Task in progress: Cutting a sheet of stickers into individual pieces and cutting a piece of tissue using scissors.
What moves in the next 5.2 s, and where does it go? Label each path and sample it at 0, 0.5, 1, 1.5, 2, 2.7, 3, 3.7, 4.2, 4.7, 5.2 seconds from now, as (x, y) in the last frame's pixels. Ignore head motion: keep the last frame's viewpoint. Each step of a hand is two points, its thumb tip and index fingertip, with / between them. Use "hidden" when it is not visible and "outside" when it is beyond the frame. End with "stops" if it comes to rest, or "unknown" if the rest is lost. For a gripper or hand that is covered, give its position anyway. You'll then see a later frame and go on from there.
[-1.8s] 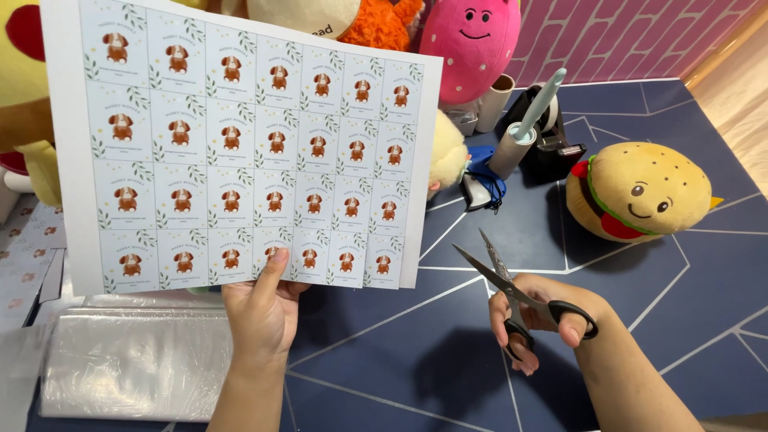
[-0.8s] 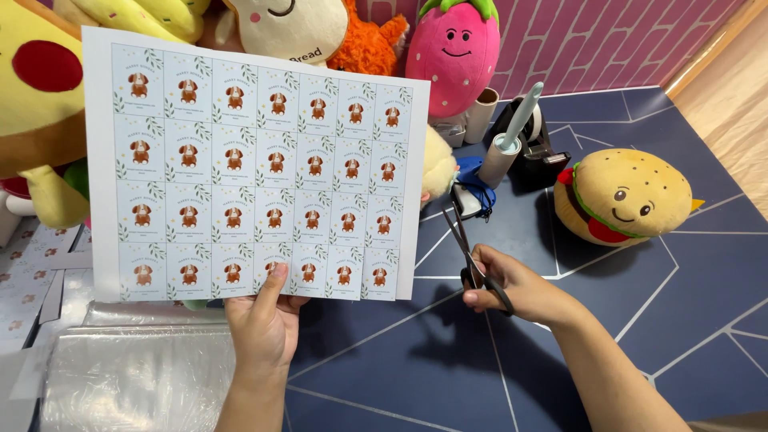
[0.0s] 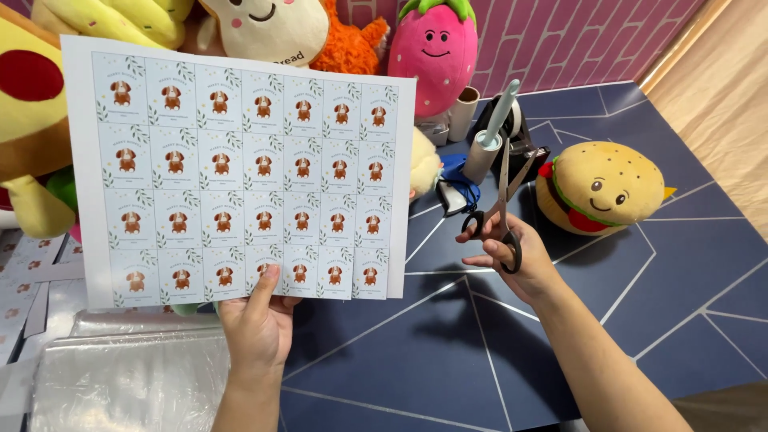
sheet of puppy stickers: (242, 175) (244, 178) (252, 178) (251, 174) (278, 165) (301, 157) (303, 157) (316, 174) (332, 184) stops
black-handled scissors: (502, 206) (516, 190) (536, 197) (521, 187) (528, 230) (510, 259) (509, 260) (516, 263) (519, 276) (499, 293) (499, 292)
left hand: (275, 267)/(236, 236) (277, 266)/(242, 236) (288, 262)/(253, 233) (291, 262)/(270, 238) (314, 250)/(283, 218) (328, 244)/(315, 221) (328, 244)/(318, 221) (341, 258)/(328, 236) (346, 267)/(343, 256) (335, 262)/(327, 246) (336, 265)/(338, 271)
right hand: (485, 244)/(486, 234) (525, 237)/(501, 238) (549, 244)/(532, 252) (542, 226)/(520, 239) (560, 252)/(553, 245) (550, 276)/(537, 262) (552, 277)/(537, 263) (557, 280)/(547, 260) (554, 296)/(554, 268) (529, 317)/(535, 287) (529, 310)/(538, 285)

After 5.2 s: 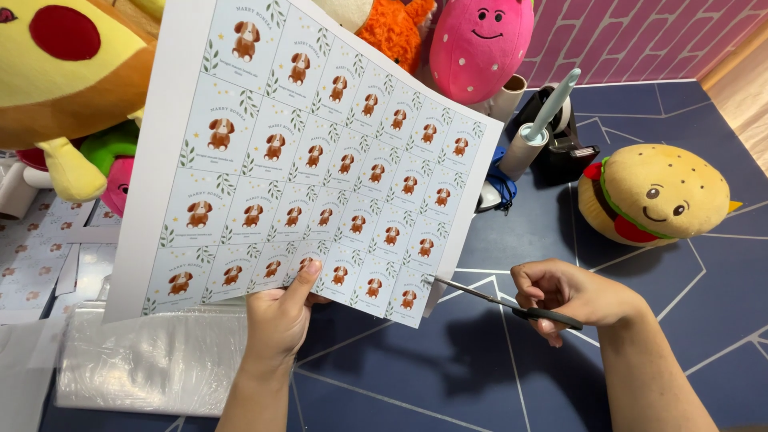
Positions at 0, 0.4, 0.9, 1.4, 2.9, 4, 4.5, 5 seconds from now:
black-handled scissors: (502, 304) (505, 305) (500, 304) (501, 306) (502, 299) (499, 304) (488, 298) (467, 294)
left hand: (318, 265)/(321, 270) (320, 265)/(319, 258) (318, 263)/(318, 258) (317, 266)/(315, 262) (313, 262)/(303, 239) (310, 263)/(293, 235) (314, 265)/(310, 250) (315, 272)/(309, 247)
right hand: (534, 328)/(547, 298) (544, 336)/(546, 297) (533, 330)/(550, 299) (535, 334)/(545, 299) (534, 328)/(554, 293) (540, 330)/(538, 298) (533, 325)/(529, 292) (512, 319)/(510, 288)

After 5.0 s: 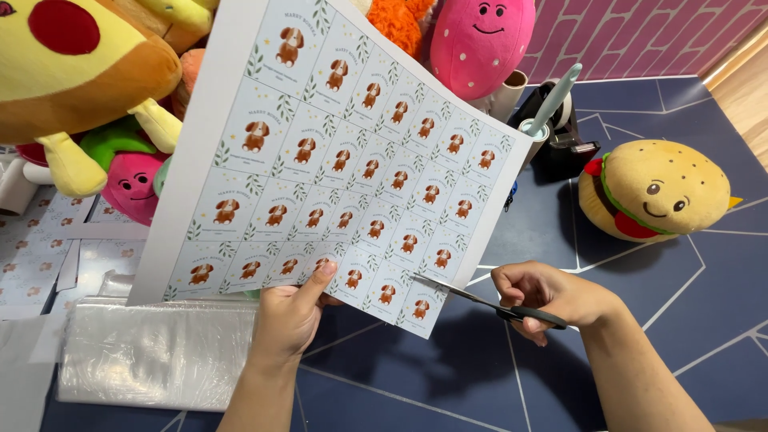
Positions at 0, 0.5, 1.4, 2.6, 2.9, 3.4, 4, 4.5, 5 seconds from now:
sheet of puppy stickers: (348, 172) (346, 170) (343, 168) (338, 167) (337, 163) (333, 151) (333, 165) (315, 159) (290, 157)
black-handled scissors: (482, 301) (484, 302) (481, 300) (477, 298) (478, 296) (530, 289) (558, 261) (576, 252) (583, 243)
single small puppy sticker: hidden hidden hidden hidden (407, 306) (416, 321) stops
left hand: (334, 266)/(330, 241) (333, 264)/(323, 231) (330, 264)/(318, 229) (327, 261)/(308, 219) (326, 259)/(307, 220) (335, 254)/(309, 211) (331, 255)/(308, 216) (322, 256)/(302, 217) (316, 255)/(291, 215)
right hand: (527, 329)/(527, 299) (527, 331)/(529, 300) (515, 332)/(529, 298) (506, 328)/(530, 295) (506, 329)/(528, 293) (596, 333)/(558, 314) (622, 316)/(578, 307) (578, 268)/(586, 275) (592, 281)/(608, 269)

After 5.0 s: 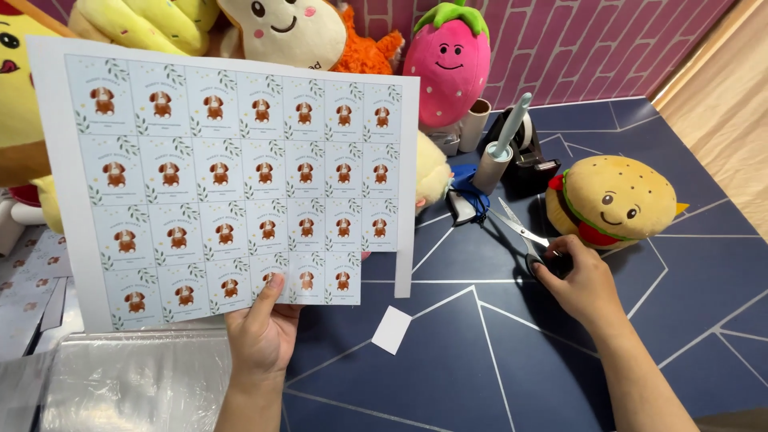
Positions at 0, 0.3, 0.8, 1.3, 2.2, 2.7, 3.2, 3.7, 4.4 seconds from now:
sheet of puppy stickers: (244, 186) (234, 200) (235, 190) (87, 266) outside (24, 341) (54, 315) stops
left hand: (280, 277)/(251, 242) (275, 279)/(226, 237) (266, 282)/(257, 260) (122, 364)/(75, 330) outside (19, 393)/outside (38, 359)/(15, 352) outside (122, 417)/(62, 410)

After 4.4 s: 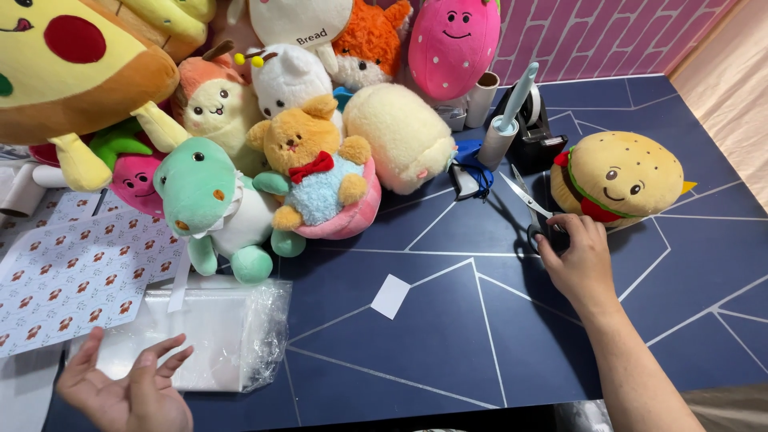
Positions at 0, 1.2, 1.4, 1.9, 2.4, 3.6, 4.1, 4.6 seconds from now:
black-handled scissors: (533, 205) (533, 205) (533, 205) (533, 205) (537, 197) (508, 223) (438, 249) (425, 255)
white tissue: (26, 386) (26, 386) (36, 389) (59, 393) (277, 338) (403, 269) (424, 261) (414, 271)
left hand: (148, 358)/(94, 347) (59, 428)/(32, 421) (42, 431)/outside outside (237, 351)/(226, 347) (389, 264)/(372, 241) (410, 269)/(393, 244) (409, 264)/(376, 240)
right hand: (539, 239)/(550, 225) (532, 245)/(543, 232) (533, 243)/(544, 231) (532, 241)/(543, 230) (541, 238)/(558, 220) (517, 254)/(540, 235) (452, 282)/(476, 259) (436, 283)/(459, 262)

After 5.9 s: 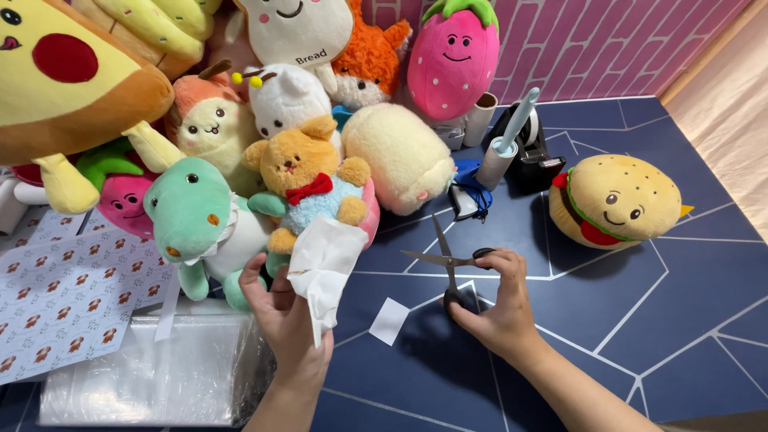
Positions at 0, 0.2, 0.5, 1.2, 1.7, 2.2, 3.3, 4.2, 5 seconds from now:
black-handled scissors: (450, 262) (466, 276) (459, 295) (428, 315) (417, 318) (446, 314) (429, 322) (426, 303) (449, 289)
white tissue: (324, 270) (345, 266) (400, 293) (429, 311) (409, 299) (347, 274) (399, 294) (408, 301) (381, 282)
left hand: (310, 273)/(265, 258) (332, 274)/(304, 259) (383, 295)/(356, 264) (418, 314)/(379, 262) (394, 308)/(352, 255) (333, 280)/(310, 260) (416, 312)/(432, 296) (403, 318)/(402, 301) (364, 282)/(350, 269)
right hand: (454, 300)/(479, 264) (500, 324)/(470, 280) (515, 332)/(470, 325) (477, 341)/(426, 365) (465, 343)/(438, 345) (511, 345)/(452, 348) (450, 345)/(401, 334) (453, 322)/(423, 323) (493, 317)/(437, 313)

